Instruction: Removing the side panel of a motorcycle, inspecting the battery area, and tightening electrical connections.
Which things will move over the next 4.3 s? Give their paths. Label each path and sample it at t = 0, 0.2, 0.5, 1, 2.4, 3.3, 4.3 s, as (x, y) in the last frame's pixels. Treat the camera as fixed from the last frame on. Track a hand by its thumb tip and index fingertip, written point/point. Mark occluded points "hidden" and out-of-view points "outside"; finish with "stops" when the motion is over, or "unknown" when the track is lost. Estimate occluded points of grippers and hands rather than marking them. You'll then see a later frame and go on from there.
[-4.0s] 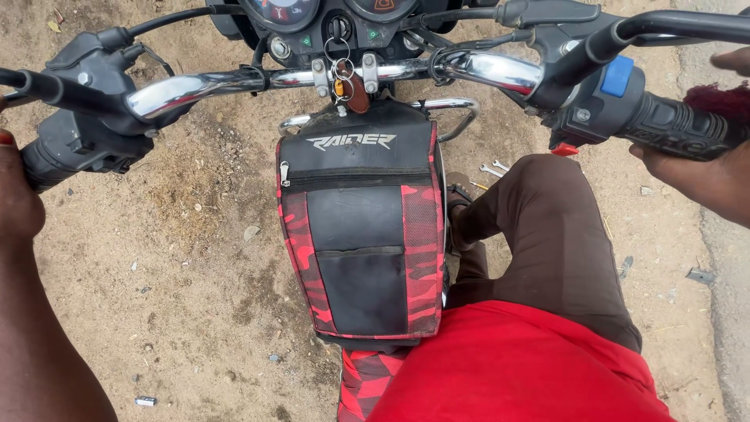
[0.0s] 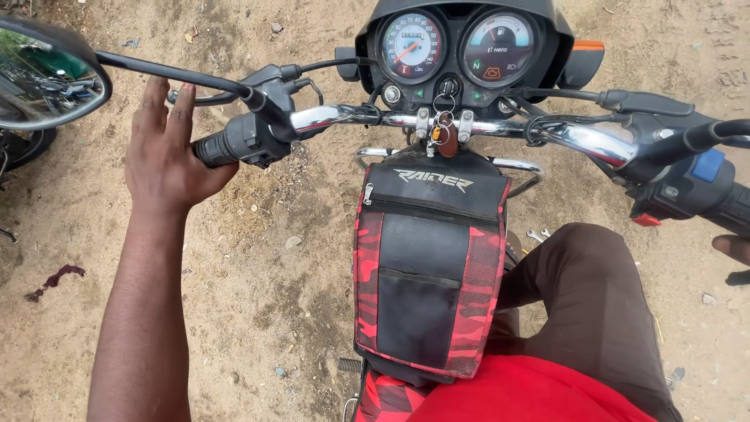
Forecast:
motorcycle clutch lever: (213, 100) (219, 127) (210, 157) (205, 130) (208, 127) (208, 121) (199, 129)
left hand: (227, 148)/(189, 100) (240, 188)/(194, 111) (223, 201)/(184, 168) (222, 190)/(182, 113) (230, 189)/(191, 120) (229, 184)/(186, 119) (213, 166)/(166, 140)

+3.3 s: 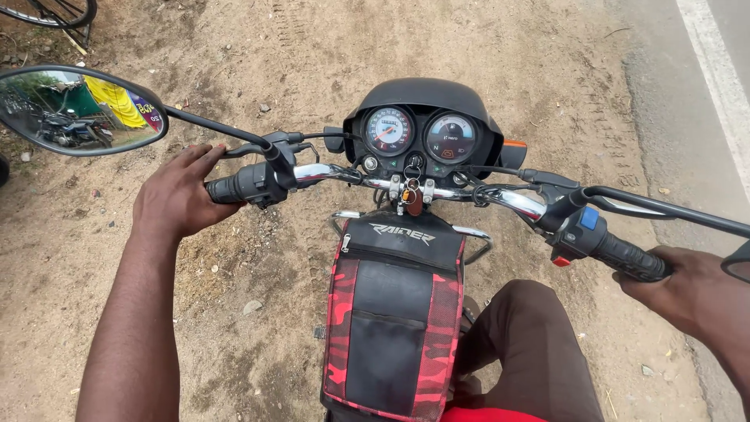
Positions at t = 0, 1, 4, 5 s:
left hand: (247, 206)/(220, 148) (236, 189)/(202, 163) outside outside
right hand: (618, 295)/(648, 278) (632, 275)/(656, 266) outside unknown

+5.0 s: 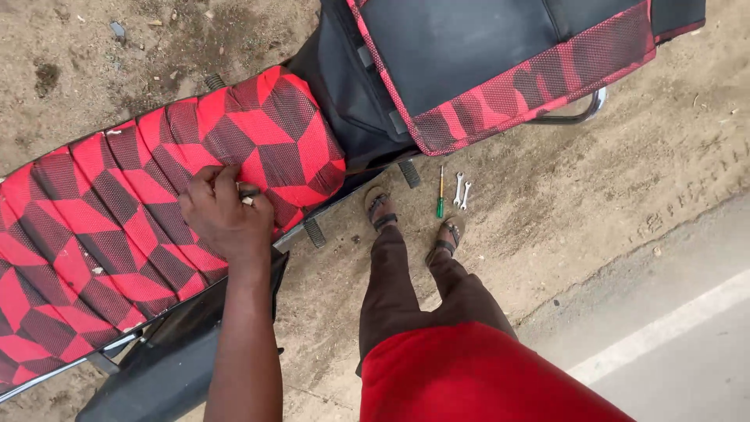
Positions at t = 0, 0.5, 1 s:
small black and white item: (247, 195) (252, 166) (234, 107)
left hand: (244, 190)/(238, 171) (243, 164)/(245, 149) (235, 124)/(243, 105)

